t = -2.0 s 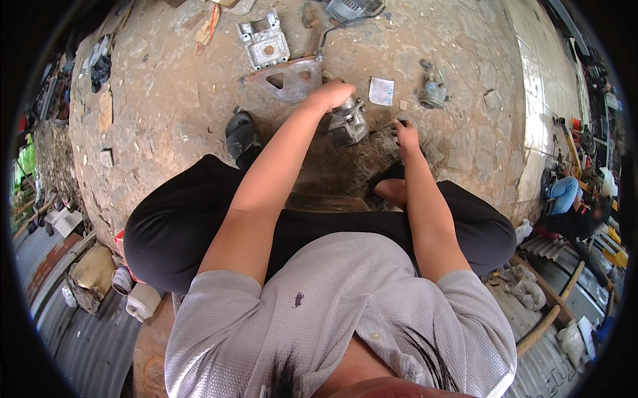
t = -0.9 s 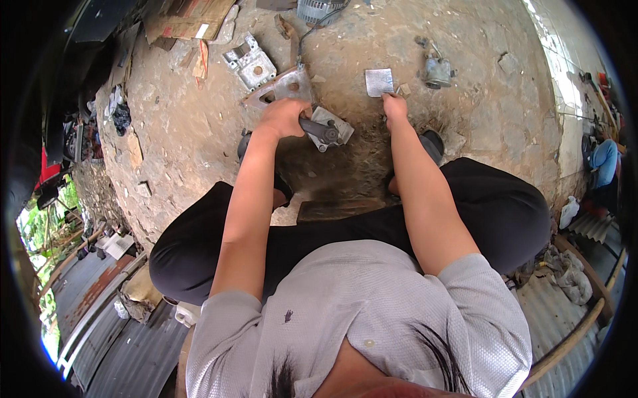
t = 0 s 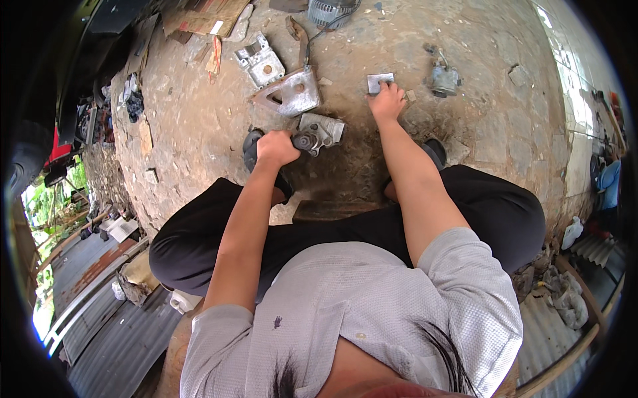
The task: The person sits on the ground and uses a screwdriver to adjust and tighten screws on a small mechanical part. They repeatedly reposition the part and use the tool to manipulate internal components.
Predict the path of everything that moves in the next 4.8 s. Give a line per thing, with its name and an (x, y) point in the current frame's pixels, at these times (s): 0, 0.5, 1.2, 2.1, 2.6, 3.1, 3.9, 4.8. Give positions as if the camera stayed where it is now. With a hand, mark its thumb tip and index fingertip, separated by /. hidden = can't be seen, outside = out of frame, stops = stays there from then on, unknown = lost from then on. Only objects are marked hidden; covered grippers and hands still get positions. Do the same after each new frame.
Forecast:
grey metal engine part: (319, 133) (321, 126) (330, 123) stops
square piece of sandpaper: (380, 83) (374, 86) (353, 100) (341, 104) (346, 103) (346, 103) (366, 100) (344, 102)
left hand: (293, 150)/(289, 141) (299, 140)/(292, 133) (311, 137)/(308, 132) stops
right hand: (372, 97)/(383, 83) (377, 93)/(380, 89) (366, 114)/(356, 98) (362, 118)/(345, 107) (368, 115)/(352, 102) (370, 116)/(353, 102) (376, 109)/(364, 92) (368, 113)/(352, 103)

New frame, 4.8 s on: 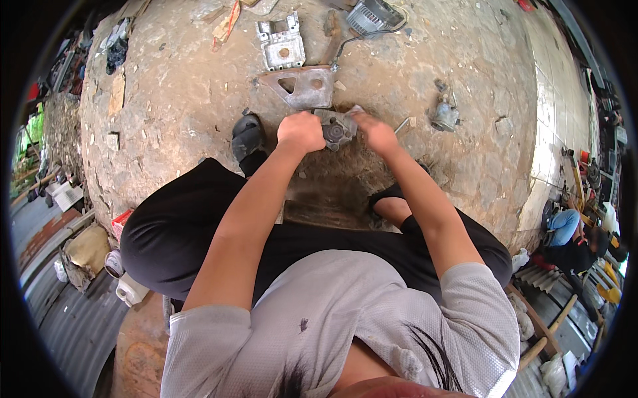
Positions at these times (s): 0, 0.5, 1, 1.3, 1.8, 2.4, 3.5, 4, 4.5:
square piece of sandpaper: (356, 111) (355, 110) (349, 108) (350, 109) (351, 108) (371, 114) (363, 106) (366, 108) (369, 115)

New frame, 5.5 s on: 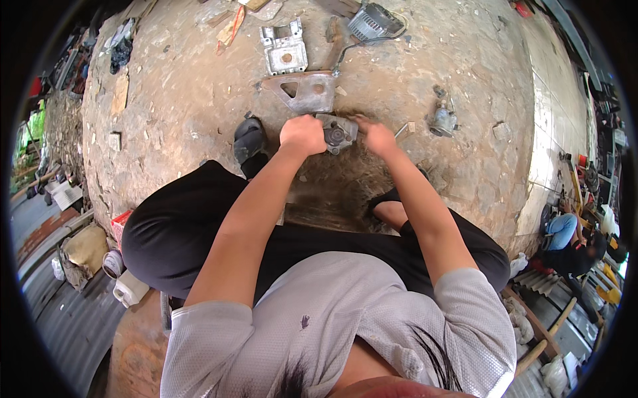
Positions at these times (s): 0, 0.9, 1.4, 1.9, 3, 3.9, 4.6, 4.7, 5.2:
grey metal engine part: (338, 132) (337, 132) (334, 131) (325, 131) (382, 92) (361, 110) stops
square piece of sandpaper: (359, 120) (361, 124) (355, 120) (351, 118) (402, 107) (364, 102) (366, 85) (365, 85) (366, 78)
left hand: (315, 141)/(315, 133) (315, 141)/(315, 132) (314, 139)/(312, 132) (311, 155)/(302, 146) (375, 114)/(357, 93) (335, 131)/(328, 118) (356, 108)/(341, 103) (356, 108)/(342, 102) (357, 102)/(351, 97)
right hand: (371, 130)/(360, 117) (366, 133)/(357, 118) (358, 131)/(351, 116) (351, 126)/(347, 119) (403, 110)/(406, 102) (370, 112)/(363, 99) (363, 94)/(361, 78) (365, 93)/(361, 79) (367, 84)/(365, 79)

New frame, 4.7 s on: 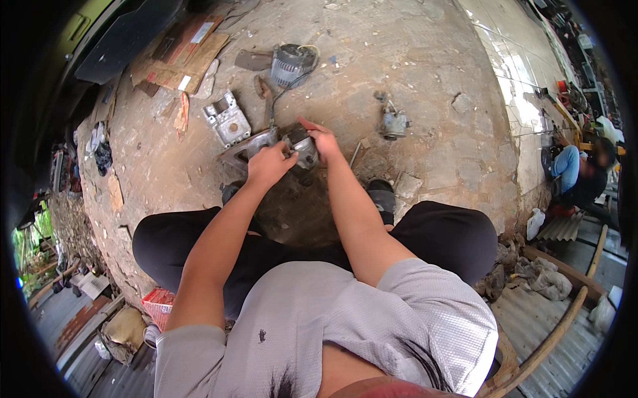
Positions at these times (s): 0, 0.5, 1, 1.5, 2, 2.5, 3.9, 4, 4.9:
square piece of sandpaper: (306, 124) (298, 119) (310, 135) (319, 127) (314, 134) (308, 136) (330, 137) (336, 136) (332, 142)
thin metal screwdriver: (355, 154) (355, 154) (355, 154) (355, 154) (355, 154) (355, 154) (355, 154) (355, 154) (362, 143)
left hand: (296, 155)/(284, 153) (296, 149)/(292, 145) (294, 153)/(282, 155) (297, 153)/(284, 152) (298, 152)/(282, 149) (74, 115)/(103, 59) (298, 152)/(291, 142) (293, 159)/(285, 147) (298, 155)/(289, 150)
right hand: (308, 132)/(301, 121) (306, 124)/(304, 120) (315, 140)/(308, 129) (318, 140)/(310, 125) (318, 143)/(310, 131) (316, 144)/(308, 131) (335, 136)/(336, 129) (344, 132)/(348, 129) (358, 142)/(361, 146)

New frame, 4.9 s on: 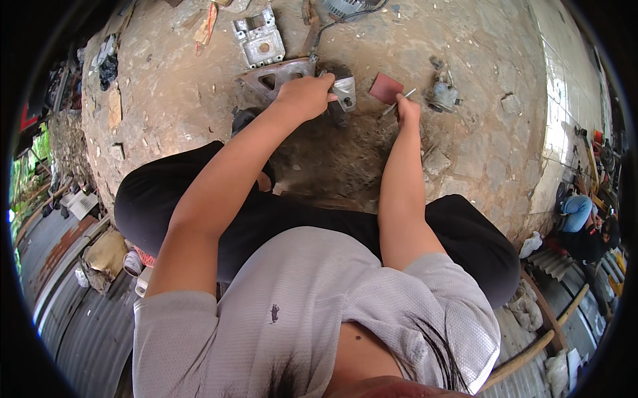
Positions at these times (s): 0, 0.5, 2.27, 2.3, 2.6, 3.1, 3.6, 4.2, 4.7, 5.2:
thin metal screwdriver: (401, 100) (387, 67) (396, 79) (397, 79) (402, 80) (403, 76) (397, 76) (403, 77) stops
left hand: (335, 94)/(325, 86) (334, 126)/(325, 119) (330, 107)/(321, 101) stops
right hand: (395, 98)/(397, 103) (371, 63)/(371, 65) (376, 72)/(375, 71) (376, 73)/(375, 71) (377, 73)/(376, 71) (378, 70)/(375, 68) (371, 73)/(371, 71) (378, 71)/(375, 69) (380, 74)/(379, 73) (379, 77)/(378, 76)

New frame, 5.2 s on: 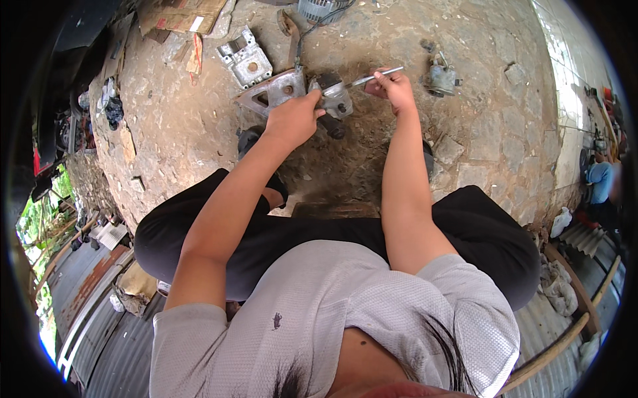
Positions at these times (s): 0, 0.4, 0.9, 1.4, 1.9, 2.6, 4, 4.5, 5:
left hand: (322, 110)/(314, 104) (322, 111)/(315, 104) (320, 110)/(311, 103) (314, 104)/(307, 96) stops

